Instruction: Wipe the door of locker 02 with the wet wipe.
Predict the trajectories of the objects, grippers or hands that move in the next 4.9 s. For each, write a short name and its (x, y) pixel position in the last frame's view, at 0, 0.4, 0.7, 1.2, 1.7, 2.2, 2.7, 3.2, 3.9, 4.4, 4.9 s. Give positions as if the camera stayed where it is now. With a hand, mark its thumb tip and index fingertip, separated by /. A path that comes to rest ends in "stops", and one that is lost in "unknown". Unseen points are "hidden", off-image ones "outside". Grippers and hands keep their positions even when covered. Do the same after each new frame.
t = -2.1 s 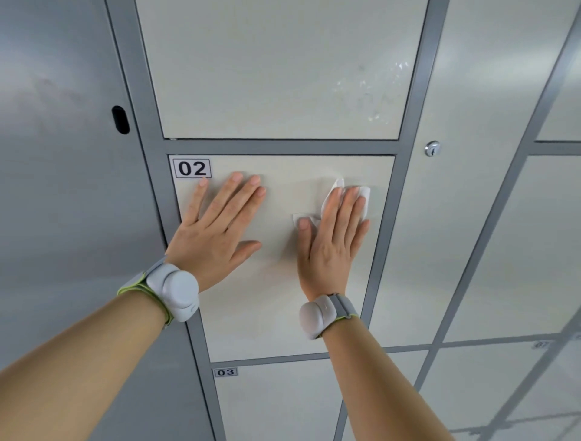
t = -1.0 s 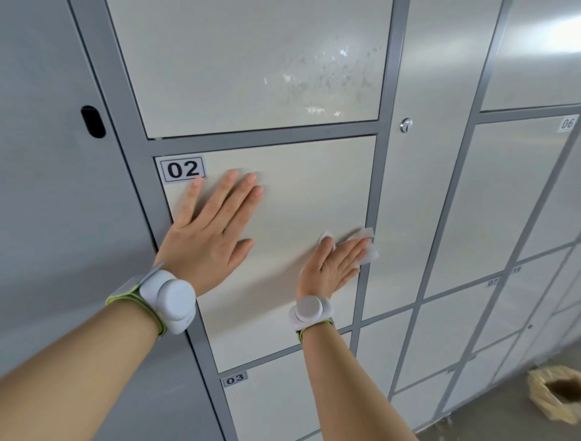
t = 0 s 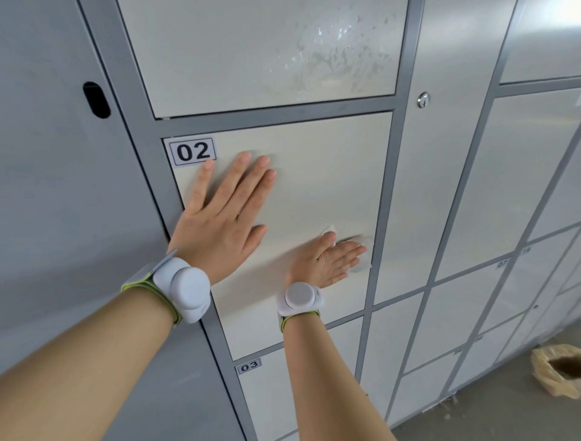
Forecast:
white wet wipe: (349, 250) (330, 229) (335, 232) (292, 218) (277, 257) (269, 267) (256, 236) (253, 266) (237, 291) (229, 279) (237, 304)
left hand: (263, 215)/(264, 165) (255, 211)/(263, 165) (239, 221)/(246, 174) (217, 253)/(201, 205) (210, 267)/(187, 222) (203, 274)/(180, 228) (201, 279)/(181, 229) (195, 288)/(180, 230) (191, 290)/(169, 234) (194, 290)/(169, 237) (187, 294)/(170, 238)
right hand: (333, 234)/(357, 242) (301, 223)/(339, 219) (304, 233)/(341, 222) (283, 245)/(277, 215) (286, 273)/(264, 262) (279, 280)/(256, 269) (264, 257)/(243, 236) (266, 282)/(240, 270) (257, 303)/(226, 297) (243, 296)/(217, 280) (259, 305)/(228, 308)

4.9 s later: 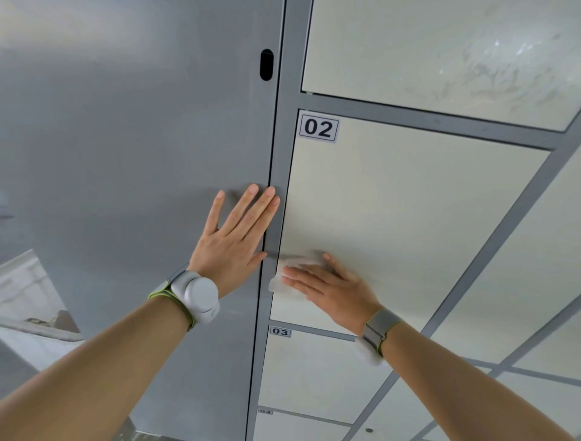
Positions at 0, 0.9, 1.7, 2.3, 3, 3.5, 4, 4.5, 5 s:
white wet wipe: (294, 275) (323, 270) (344, 274) (352, 283) (375, 259) (385, 304) (433, 281) (405, 314) (416, 313)
left hand: (261, 245)/(269, 194) (270, 256)/(274, 202) (288, 265)/(294, 212) (289, 263)/(295, 211) (306, 261)/(325, 217) stops
right hand: (311, 285)/(286, 273) (329, 286)/(308, 272) (348, 292)/(330, 276) (355, 297)/(338, 281) (370, 277)/(365, 253) (397, 290)/(377, 283) (444, 290)/(454, 284) (407, 315)/(418, 310) (418, 313)/(430, 314)

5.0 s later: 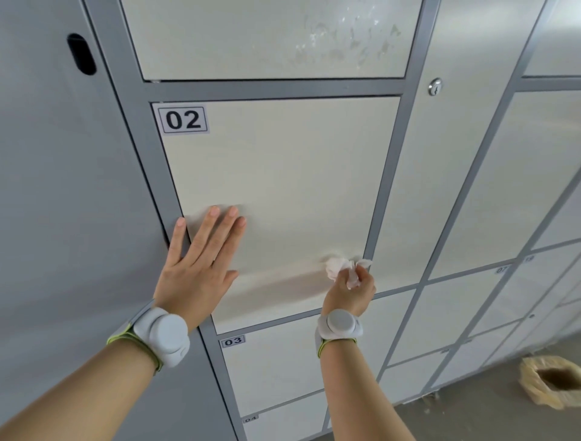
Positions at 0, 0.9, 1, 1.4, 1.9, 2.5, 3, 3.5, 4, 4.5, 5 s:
white wet wipe: (348, 269) (341, 276) (336, 267) (342, 290) (328, 263) (332, 289) (330, 285) (307, 275) (305, 294) (291, 277) (297, 300)
left hand: (229, 262)/(232, 215) (232, 261)/(234, 217) (233, 261)/(234, 217) (233, 262)/(236, 218) (233, 260)/(234, 217) (231, 262)/(234, 218) (231, 262)/(233, 218) (231, 262)/(231, 219) (229, 268)/(231, 224) (221, 279)/(220, 234) (219, 279)/(219, 234)
right hand: (349, 269)/(358, 265) (345, 280)/(349, 275) (345, 272)/(344, 265) (346, 293)/(354, 288) (323, 267)/(351, 256) (323, 295)/(348, 286) (320, 288)/(338, 277) (326, 273)/(311, 267) (324, 290)/(303, 294) (318, 277)/(287, 281) (319, 300)/(306, 304)

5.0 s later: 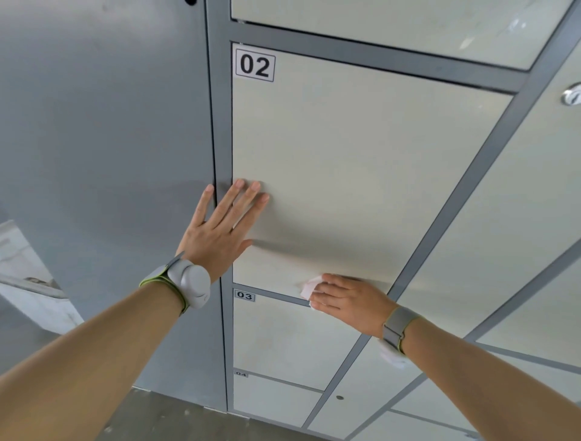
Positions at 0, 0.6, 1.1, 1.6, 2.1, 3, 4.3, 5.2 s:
white wet wipe: (314, 288) (303, 287) (291, 258) (291, 281) (278, 280) (269, 279) (240, 271) (317, 220)
left hand: (248, 233)/(258, 190) (235, 235)/(247, 191) (233, 233)/(245, 191) (219, 234)/(230, 189) (220, 234)/(231, 190) (217, 230)/(232, 193) (206, 221)/(219, 188) (265, 152)/(286, 106)
right hand: (335, 299)/(322, 297) (319, 294)/(308, 290) (312, 269)/(285, 261) (310, 287)/(294, 284) (293, 287)/(285, 284) (283, 287)/(277, 284) (252, 279)/(250, 283) (327, 214)/(314, 199)

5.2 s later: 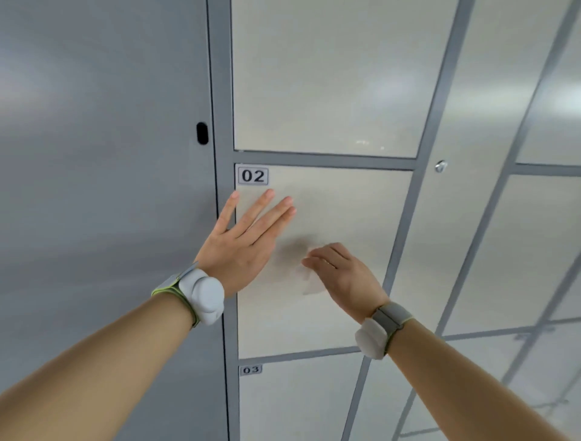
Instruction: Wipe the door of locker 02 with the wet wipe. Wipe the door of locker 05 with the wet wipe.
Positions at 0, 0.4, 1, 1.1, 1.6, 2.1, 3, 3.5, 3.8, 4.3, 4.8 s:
white wet wipe: (315, 275) (356, 213) (508, 45) (527, 19) outside outside outside outside outside outside outside
left hand: (270, 234)/(289, 202) (307, 176)/(327, 132) (431, 33)/outside (443, 14)/outside outside outside outside outside outside outside outside
right hand: (320, 268)/(308, 259) (371, 196)/(364, 193) (529, 16)/(531, 17) outside outside outside outside outside outside outside outside

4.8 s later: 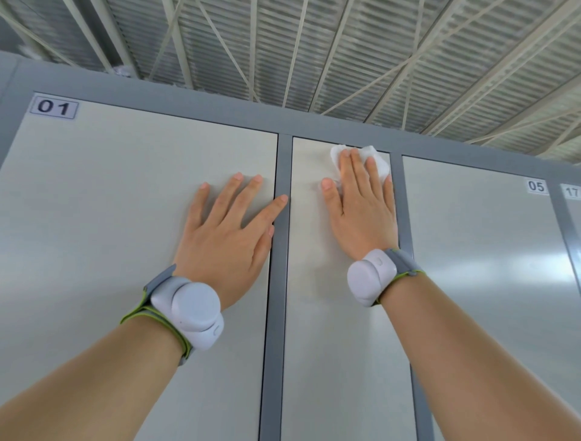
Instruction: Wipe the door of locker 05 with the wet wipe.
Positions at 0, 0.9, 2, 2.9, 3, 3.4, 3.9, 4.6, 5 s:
white wet wipe: (359, 164) (351, 175) (333, 191) (351, 185) (355, 185) (338, 192) (355, 197) (340, 204) (327, 207)
left hand: (264, 222)/(273, 196) (264, 223)/(274, 195) (262, 222)/(272, 194) (264, 222)/(260, 193) (264, 222)/(260, 193) (263, 223)/(273, 194) (264, 224)/(273, 196) (263, 222)/(271, 196) (263, 222)/(260, 196)
right hand: (330, 181)/(349, 149) (332, 192)/(337, 160) (325, 209)/(323, 175) (334, 201)/(347, 169) (338, 199)/(356, 169) (327, 208)/(336, 177) (337, 214)/(351, 183) (327, 223)/(334, 187) (316, 228)/(317, 192)

